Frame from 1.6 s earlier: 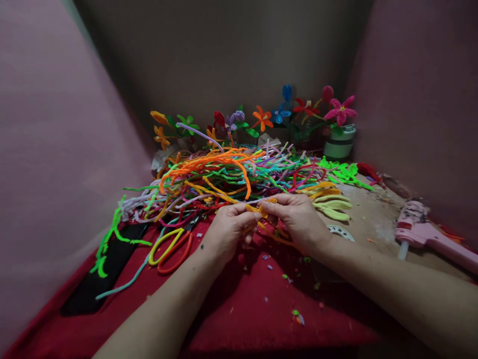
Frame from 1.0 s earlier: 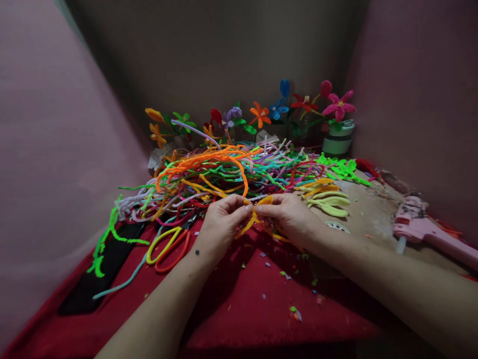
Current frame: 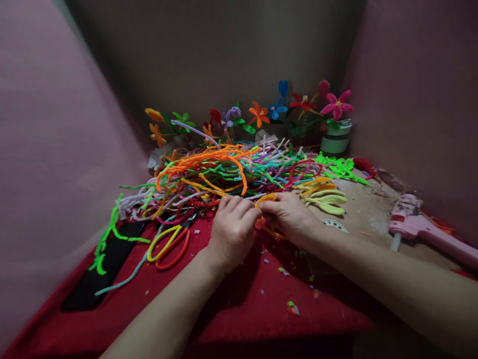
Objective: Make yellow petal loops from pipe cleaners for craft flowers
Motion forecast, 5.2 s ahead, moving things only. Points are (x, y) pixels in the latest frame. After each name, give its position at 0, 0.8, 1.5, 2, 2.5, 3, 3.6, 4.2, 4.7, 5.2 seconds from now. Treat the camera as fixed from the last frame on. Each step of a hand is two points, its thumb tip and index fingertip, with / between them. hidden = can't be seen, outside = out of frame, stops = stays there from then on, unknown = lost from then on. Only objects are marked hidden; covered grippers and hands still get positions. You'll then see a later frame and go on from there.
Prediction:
yellow pipe cleaner: (263, 200) (263, 204) (252, 206) (263, 201) (259, 200) (262, 201) (258, 199) (299, 172) (312, 181) (312, 181)
left hand: (257, 215)/(263, 217) (254, 213)/(251, 221) (241, 199)/(250, 224) (249, 220)/(251, 222) (254, 217)/(249, 231) (250, 215)/(254, 216) (259, 214)/(250, 229) (291, 187)/(289, 196) (296, 162)/(294, 170) (217, 189)/(222, 184)
right hand: (259, 211)/(265, 213) (260, 210)/(261, 218) (255, 209)/(253, 212) (260, 211)/(273, 217) (257, 207)/(252, 210) (259, 203)/(259, 209) (259, 192)/(257, 206) (244, 254)/(250, 259) (252, 254)/(256, 260) (250, 245)/(254, 257)

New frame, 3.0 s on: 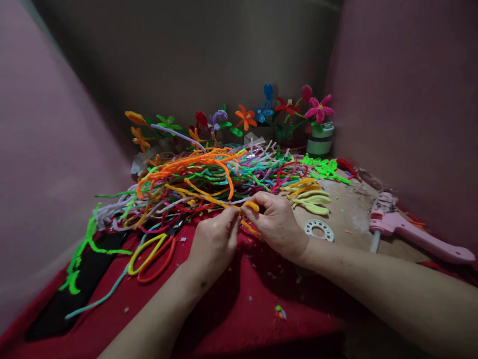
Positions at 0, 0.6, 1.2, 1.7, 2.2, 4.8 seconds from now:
yellow pipe cleaner: (250, 205) (246, 203) (285, 175) (298, 183) (298, 183) hidden
scissors with red and yellow handles: (160, 249) (160, 249) (160, 249) (160, 249) hidden (220, 258)
yellow pipe cleaner: hidden hidden hidden hidden (223, 207) (256, 196)
left hand: (237, 221)/(242, 221) (245, 219)/(236, 235) (276, 191)/(275, 200) (281, 165)/(280, 174) (203, 195)/(209, 190) (203, 282)/(212, 249)
right hand: (246, 208)/(245, 214) (245, 198)/(244, 211) (232, 261)/(238, 266) (239, 261)/(243, 267) (237, 252)/(241, 264) (243, 203)/(249, 200)

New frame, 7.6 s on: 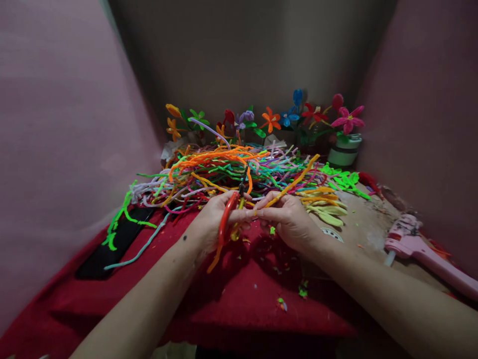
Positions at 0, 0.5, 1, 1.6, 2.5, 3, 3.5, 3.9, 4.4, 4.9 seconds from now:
scissors with red and yellow handles: (235, 204) (230, 203) (236, 233) (240, 234) (238, 231) (212, 201) (237, 208) (216, 205) (233, 223) (238, 228)
yellow pipe cleaner: (275, 200) (271, 203) (281, 198) (278, 198) (273, 202) (268, 204) (265, 205) (255, 206) (255, 198) (261, 199)
left hand: (259, 215)/(256, 202) (246, 209)/(245, 195) (219, 245)/(226, 230) (224, 245)/(231, 235) (221, 243)/(229, 236) (235, 204)/(228, 188) (255, 224)/(255, 205) (233, 217)/(236, 203) (221, 236)/(228, 217) (221, 236)/(228, 221)
right hand: (256, 214)/(260, 212) (255, 213)/(259, 212) (260, 204)/(264, 204) (261, 209)/(266, 205) (259, 208)/(267, 206) (255, 215)/(262, 209) (257, 210)/(260, 208) (262, 199)/(261, 201) (267, 192)/(268, 195) (266, 193)/(267, 199)

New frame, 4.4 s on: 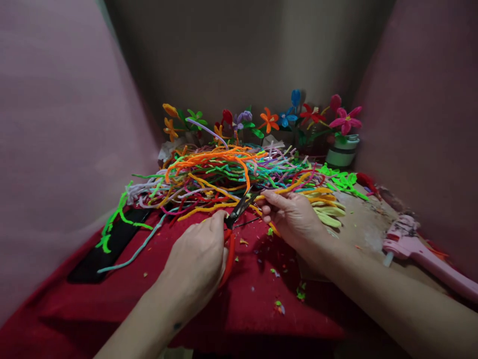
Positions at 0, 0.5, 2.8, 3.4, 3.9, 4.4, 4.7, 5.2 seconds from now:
scissors with red and yellow handles: (230, 224) (236, 229) hidden (179, 227) stops
yellow pipe cleaner: (252, 199) (258, 200) (247, 231) (220, 201) (242, 210) (250, 243) (255, 249) (241, 212)
left hand: (217, 238)/(225, 218) (218, 238)/(225, 223) (213, 217)/(218, 213) (225, 201)/(237, 210) (193, 178)/(200, 176) (243, 180)/(249, 180) (265, 189)/(266, 193) (223, 171)/(226, 177)
right hand: (264, 194)/(265, 197) (264, 195)/(265, 200) (260, 198)/(258, 203) (279, 182)/(282, 181) (274, 183)/(272, 185) (269, 188)/(265, 197) (261, 198)/(260, 206) (249, 212)/(249, 217)

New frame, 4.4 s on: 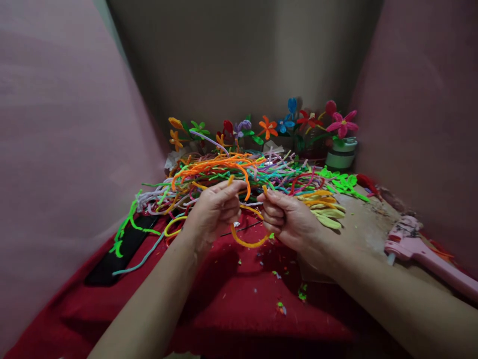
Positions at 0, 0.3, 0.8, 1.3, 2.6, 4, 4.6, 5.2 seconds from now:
scissors with red and yellow handles: (177, 229) (177, 229) (177, 229) (177, 229) (177, 229) (215, 222) (216, 223) (189, 232)
yellow pipe cleaner: (250, 245) (254, 251) (242, 217) (241, 216) (243, 193) (246, 189) stops
left hand: (242, 186)/(247, 186) (262, 194)/(264, 198) (224, 178)/(227, 184) (224, 176)/(229, 188) (204, 193)/(200, 189) (196, 231)/(202, 235) (200, 232)/(204, 233) (191, 235)/(183, 237)
right hand: (267, 193)/(264, 201) (260, 202)/(259, 209) (249, 216)/(249, 221) (245, 231)/(252, 245) (254, 213)/(257, 227) (257, 213)/(261, 229) (256, 213)/(261, 229) (255, 209)/(259, 223)

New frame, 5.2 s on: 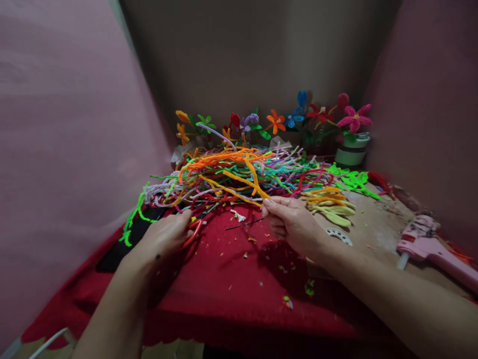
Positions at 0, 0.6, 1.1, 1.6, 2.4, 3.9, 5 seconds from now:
scissors with red and yellow handles: (196, 223) (201, 209) (206, 209) (207, 209) (194, 201) (207, 205) (198, 232)
left hand: (197, 227)/(190, 229) (185, 215)/(188, 215) (190, 212)/(192, 214) (201, 224)/(200, 221) (202, 210)/(214, 212) (196, 210)/(197, 210) (198, 235)/(194, 238)

